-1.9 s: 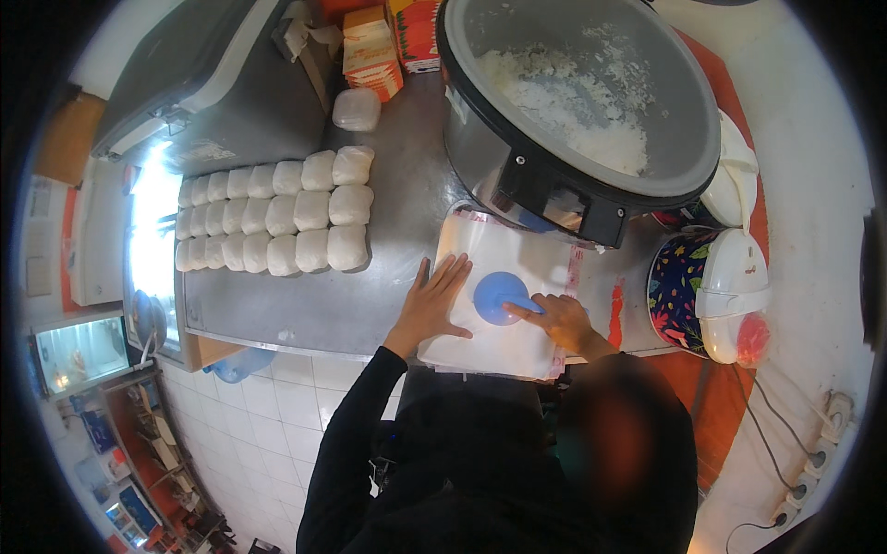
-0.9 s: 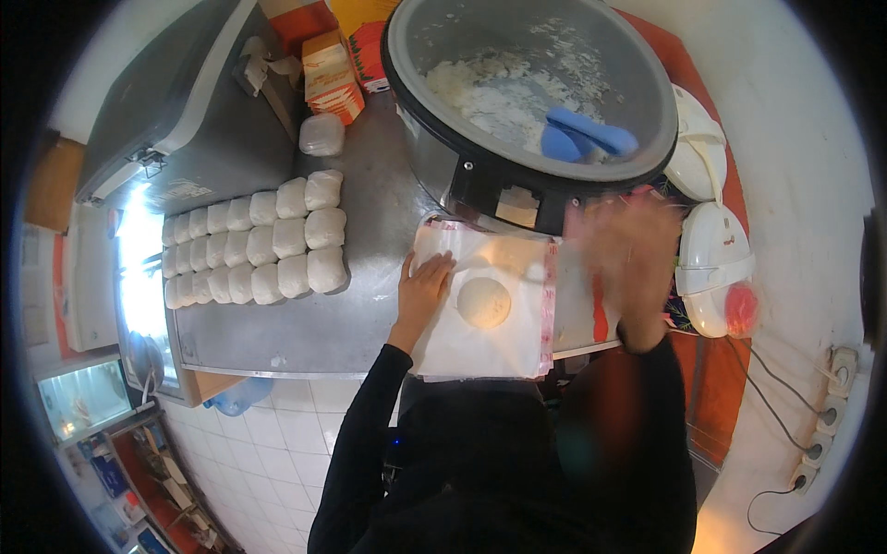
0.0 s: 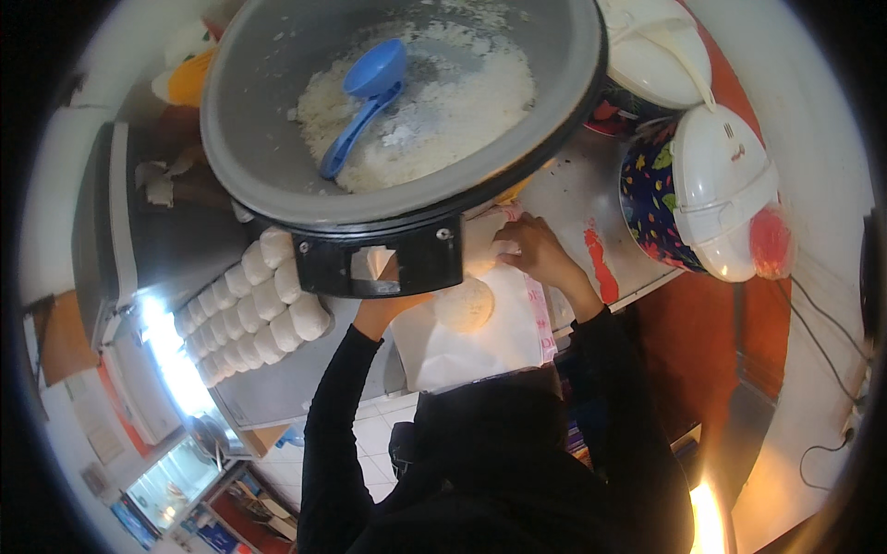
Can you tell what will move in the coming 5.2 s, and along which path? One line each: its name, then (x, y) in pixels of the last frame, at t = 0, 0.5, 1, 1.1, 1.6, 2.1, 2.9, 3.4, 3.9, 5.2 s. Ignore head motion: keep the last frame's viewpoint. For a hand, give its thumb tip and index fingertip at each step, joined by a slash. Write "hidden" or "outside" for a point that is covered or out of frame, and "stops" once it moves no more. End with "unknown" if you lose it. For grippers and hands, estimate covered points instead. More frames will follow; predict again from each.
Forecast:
rice portion in white paper wrapper: (464, 305) (459, 304) (458, 315) (456, 317) (455, 312) (458, 302) (466, 305) (468, 303) (483, 314) (283, 411)
left hand: (449, 282)/(450, 250) (453, 289)/(470, 262) (470, 314)/(490, 290) (470, 319)/(488, 293) (467, 332)/(474, 300) (432, 314)/(421, 300) (435, 336)/(438, 316) (437, 301)/(435, 288) (463, 282)/(456, 277) (293, 418)/(282, 393)
right hand: (506, 263)/(489, 238) (514, 278)/(524, 267) (513, 356)/(506, 339) (506, 370)/(497, 352) (499, 292)/(498, 284) (497, 285)/(497, 274) (515, 310)/(498, 296) (499, 283)/(488, 272) (513, 313)/(503, 301) (288, 362)/(307, 345)

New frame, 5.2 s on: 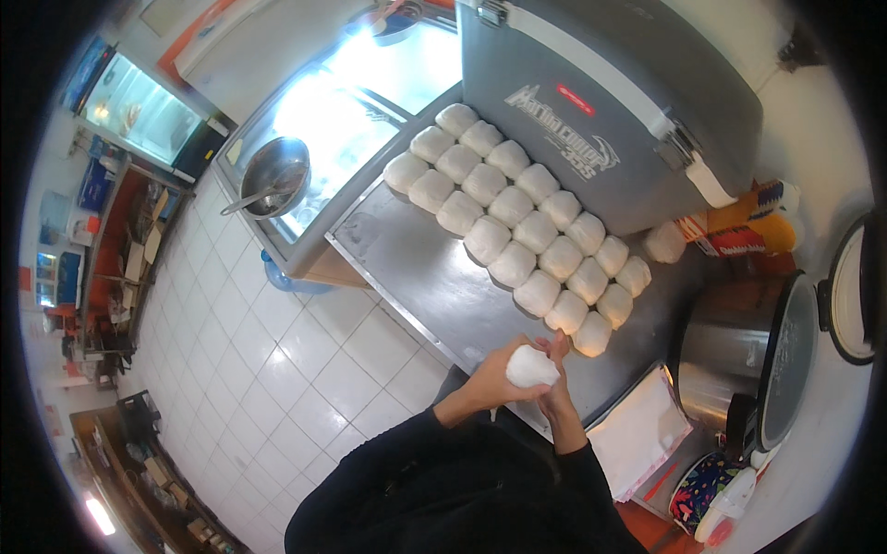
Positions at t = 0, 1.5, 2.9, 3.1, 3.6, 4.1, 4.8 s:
blue plastic rice scoop: (748, 327) (748, 327) (748, 327) (748, 327) (757, 325) (759, 315) (723, 333)
rice portion in white paper wrapper: (531, 367) (380, 201) stops
left hand: (548, 390)/(539, 351) (437, 196)/(444, 183) (679, 408)/(683, 399) (701, 450)/(714, 447) (706, 458)/(719, 452) (706, 455)/(708, 458) (699, 453)/(706, 451)
right hand: (561, 337)/(549, 330) (477, 270)/(464, 239) (793, 369)/(797, 356) (756, 357)/(749, 361) (745, 346)/(746, 346) (758, 337)/(766, 312) (731, 359)/(727, 340)

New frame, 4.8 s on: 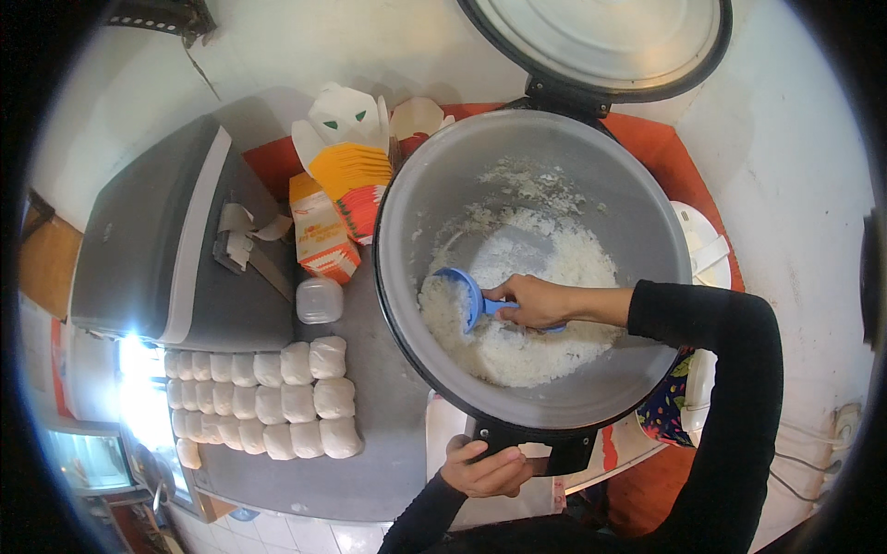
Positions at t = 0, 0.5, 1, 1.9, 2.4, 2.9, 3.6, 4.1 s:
blue plastic rice scoop: (464, 299) (482, 345) (496, 362) (614, 489) (496, 457) (532, 466) (542, 341) (542, 341)
rice portion in white paper wrapper: hidden hidden hidden (615, 485) (536, 471) (490, 458) stops
left hand: (523, 477)/(531, 469) (520, 475)/(527, 468) (517, 469)/(525, 465) (484, 480)/(476, 440) unknown
right hand: (500, 313)/(482, 296) (525, 350)/(497, 323) (564, 379)/(536, 344) (609, 536)/(592, 503) (535, 469)/(500, 464) (569, 483)/(566, 479) (533, 460)/(533, 448) (532, 429)/(528, 410)

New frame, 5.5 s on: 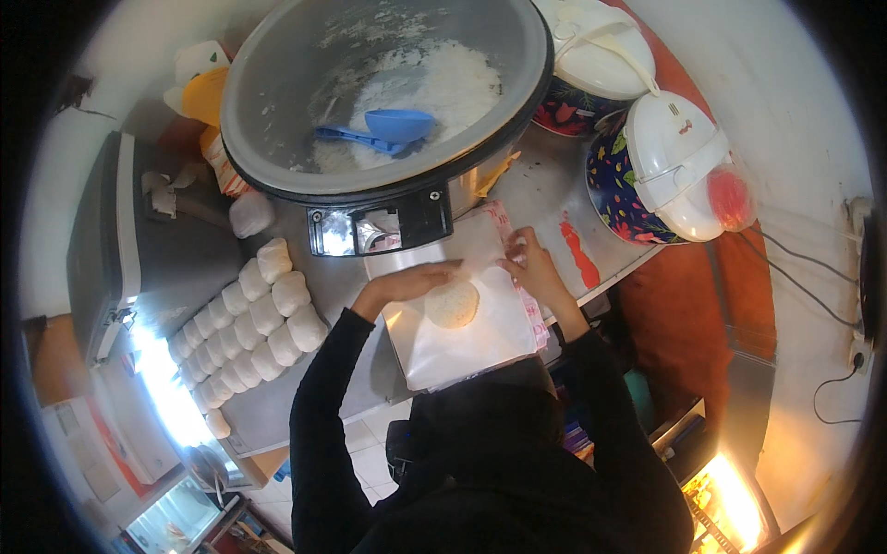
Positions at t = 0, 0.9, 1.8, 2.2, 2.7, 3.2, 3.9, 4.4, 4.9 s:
rice portion in white paper wrapper: (452, 301) (450, 313) (450, 316) (453, 319) (454, 319) (450, 305) (452, 301) stops
left hand: (452, 282)/(462, 259) (470, 312)/(476, 280) (471, 313)/(478, 284) (472, 324)/(481, 289) (477, 349)/(477, 301) (423, 346)/(418, 310) (424, 297)/(415, 286) (428, 327)/(433, 318) (423, 306)/(427, 299)
right hand: (502, 261)/(513, 241) (521, 340)/(512, 326) (457, 383)/(450, 358) (494, 360)/(500, 329) (493, 301)/(496, 296) (495, 293)/(498, 287) (489, 285)/(485, 267) (492, 306)/(482, 295) (494, 291)/(481, 279)

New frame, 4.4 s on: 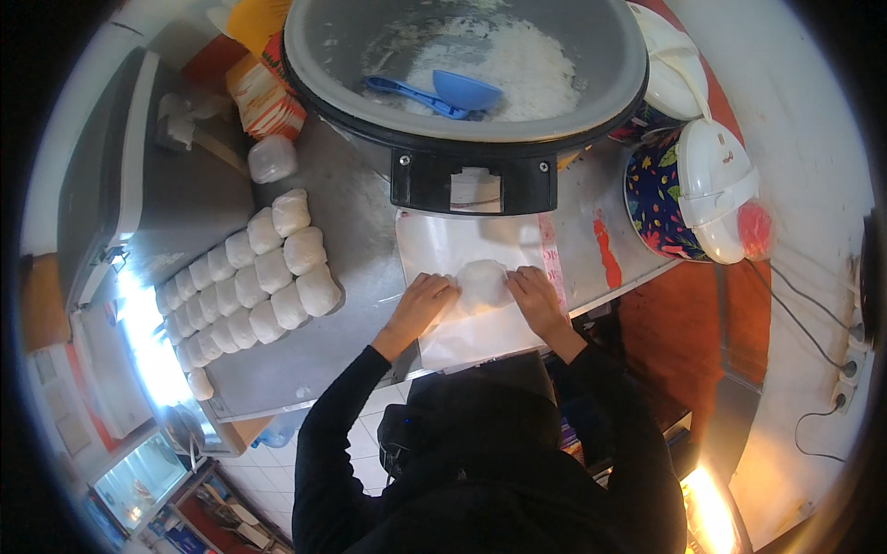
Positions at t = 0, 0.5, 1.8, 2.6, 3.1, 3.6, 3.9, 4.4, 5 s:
blue plastic rice scoop: (463, 94) (463, 94) (463, 94) (463, 94) (463, 94) (463, 94) (463, 94) (463, 94) (464, 72)
rice portion in white paper wrapper: (482, 283) (481, 281) (458, 295) (231, 379) (218, 374) (217, 375) (210, 377) stops
left hand: (449, 305)/(455, 296) (449, 282)/(453, 275) (441, 292)/(449, 274) (236, 367)/(229, 372) (231, 363)/(212, 366) (217, 387)/(208, 392) (203, 392)/(196, 393) (410, 281)/(419, 251) (479, 239)/(477, 236)
right hand: (516, 292)/(508, 279) (519, 277)/(509, 263) (480, 290)/(475, 283) (304, 338)/(309, 307) (331, 333)/(331, 310) (347, 360)/(339, 351) (345, 368)/(332, 359) (465, 50)/(448, 56) (488, 46)/(452, 46)

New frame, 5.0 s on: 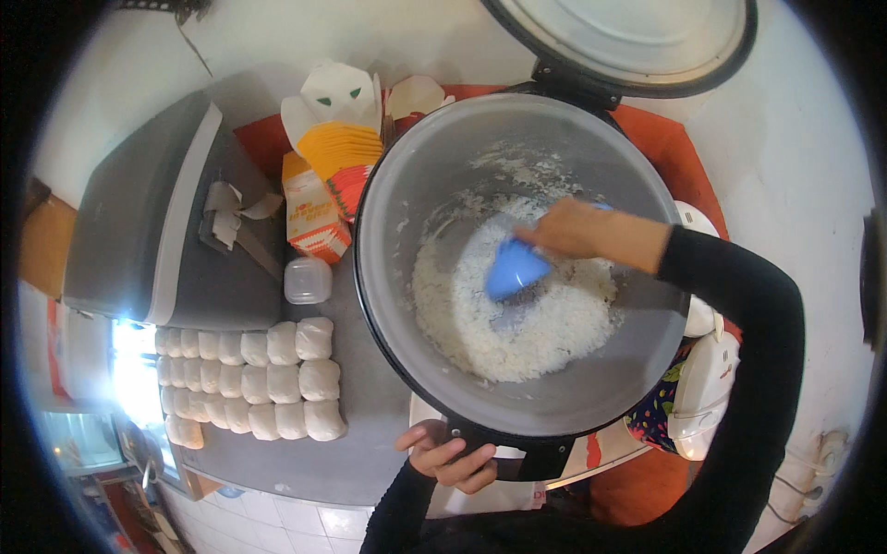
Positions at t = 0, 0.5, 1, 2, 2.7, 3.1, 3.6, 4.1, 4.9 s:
blue plastic rice scoop: (517, 269) (536, 257) (513, 241) (442, 282) (526, 340) (504, 364) (475, 352) (474, 324) (473, 451)
left hand: (494, 470)/(492, 465) (490, 489)/(491, 463) (479, 484)/(481, 459) (476, 497)/(479, 474) (493, 486)/(485, 481) (504, 452)/(489, 464) (487, 445)/(491, 447) (482, 442)/(485, 440) (451, 479)/(443, 425)
right hand: (546, 243)/(512, 232) (581, 286)/(551, 237) (561, 259)/(526, 212) (478, 274)/(437, 266) (566, 313)/(516, 320) (551, 359)/(504, 342) (531, 365)/(484, 326) (531, 352)/(502, 297) (509, 469)/(494, 451)

